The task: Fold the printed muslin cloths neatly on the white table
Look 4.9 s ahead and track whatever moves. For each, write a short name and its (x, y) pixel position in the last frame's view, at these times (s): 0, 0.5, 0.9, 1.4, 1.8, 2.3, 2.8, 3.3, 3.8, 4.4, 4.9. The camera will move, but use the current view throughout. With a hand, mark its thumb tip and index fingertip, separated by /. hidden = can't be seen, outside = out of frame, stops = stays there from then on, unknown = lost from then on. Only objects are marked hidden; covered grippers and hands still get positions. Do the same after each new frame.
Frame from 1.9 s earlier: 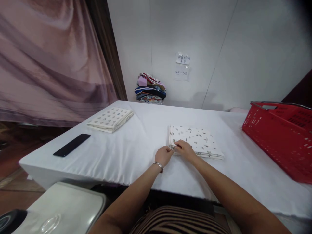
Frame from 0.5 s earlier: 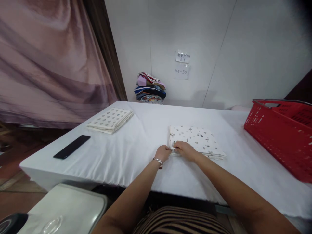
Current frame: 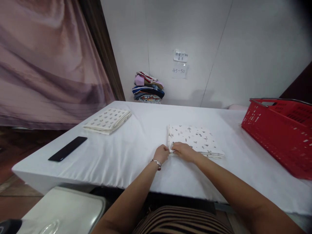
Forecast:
left hand: (168, 152)/(168, 151) (170, 147)/(167, 148) (182, 146)/(181, 140) stops
right hand: (175, 152)/(173, 153) (186, 150)/(183, 151) (197, 156)/(191, 148) (218, 150)/(215, 146) (222, 151)/(222, 153) (219, 155)/(218, 155) (222, 157)/(220, 156) (216, 150)/(217, 153) (198, 133)/(200, 125) (183, 135)/(185, 129) (189, 134)/(192, 128)

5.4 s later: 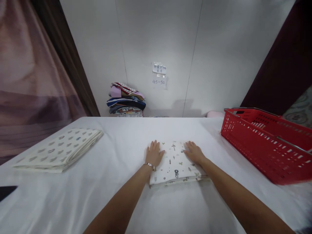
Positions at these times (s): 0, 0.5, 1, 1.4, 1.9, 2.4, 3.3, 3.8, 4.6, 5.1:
white muslin cloth with small scattered prints: (175, 160) (176, 160) (176, 161) (162, 151) (155, 152) (153, 154) stops
left hand: (162, 151)/(158, 143) (157, 153)/(150, 152) (156, 157)/(149, 153) (143, 147)/(133, 142) (137, 162)/(130, 157) (138, 169)/(138, 164) (146, 169)/(147, 170) (147, 168)/(148, 169) (148, 173)/(148, 169) (148, 171)/(148, 169)
right hand: (185, 151)/(186, 144) (193, 153)/(196, 154) (196, 158)/(193, 159) (181, 150)/(179, 148) (176, 154)/(178, 150) (182, 162)/(179, 161) (166, 167)/(165, 168) (166, 164)/(165, 166) (163, 170)/(162, 168) (164, 169)/(162, 168)

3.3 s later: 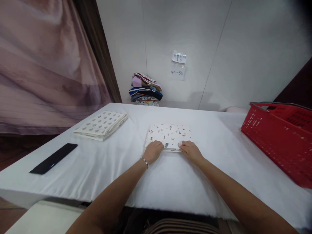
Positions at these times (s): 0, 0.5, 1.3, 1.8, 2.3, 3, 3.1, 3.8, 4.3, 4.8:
left hand: (164, 148)/(164, 149) (164, 146)/(164, 148) (165, 150)/(165, 148) (165, 149)/(165, 148) (166, 150)/(166, 147) (165, 149)/(166, 148) (165, 149)/(166, 148) (166, 149)/(167, 147) (166, 149)/(166, 147) (170, 151)/(171, 146)

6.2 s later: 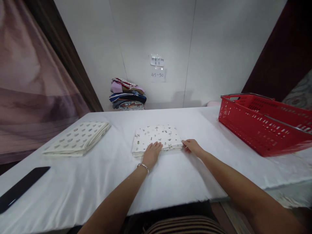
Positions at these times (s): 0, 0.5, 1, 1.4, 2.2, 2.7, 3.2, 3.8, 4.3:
left hand: (158, 150)/(163, 146) (159, 150)/(163, 146) (150, 152)/(157, 146) (148, 156)/(156, 149) (132, 147)/(132, 152) (132, 150)/(131, 152) (134, 149)/(133, 151) stops
right hand: (182, 141)/(183, 146) (180, 145)/(183, 147) (176, 145)/(182, 148) (177, 144)/(182, 148) (154, 152)/(152, 146) (155, 151)/(152, 151) (143, 155)/(140, 147) (139, 155)/(137, 156) (147, 146)/(144, 144)

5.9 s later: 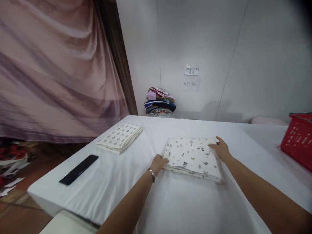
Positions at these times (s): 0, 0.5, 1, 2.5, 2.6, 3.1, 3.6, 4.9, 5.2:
left hand: (167, 161)/(164, 159) (166, 158)/(166, 158) (165, 159)/(163, 155) (164, 167)/(161, 157) (164, 167)/(161, 157) (164, 162)/(162, 157) (165, 161)/(162, 156) stops
right hand: (210, 145)/(215, 139) (185, 165)/(182, 160) (182, 172)/(179, 171) (167, 166)/(167, 167) (167, 166)/(167, 167) (174, 174)/(168, 168) (227, 180)/(222, 176) (221, 177)/(219, 165) (224, 180)/(225, 165)

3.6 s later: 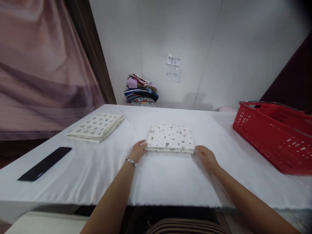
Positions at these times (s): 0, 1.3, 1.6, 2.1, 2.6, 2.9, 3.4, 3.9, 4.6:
left hand: (149, 143)/(146, 140) (151, 143)/(148, 140) (151, 143)/(146, 139) (151, 146)/(147, 139) (158, 145)/(160, 141) (162, 148)/(164, 148) (161, 148)/(164, 148) (161, 150)/(164, 149) (167, 145)/(165, 139)
right hand: (198, 150)/(195, 149) (194, 149)/(193, 142) (196, 151)/(197, 141) (196, 154)/(193, 148) (190, 155)/(186, 145) (186, 155)/(180, 148) (182, 149)/(179, 149) (181, 151)/(178, 151) (182, 152)/(179, 153)

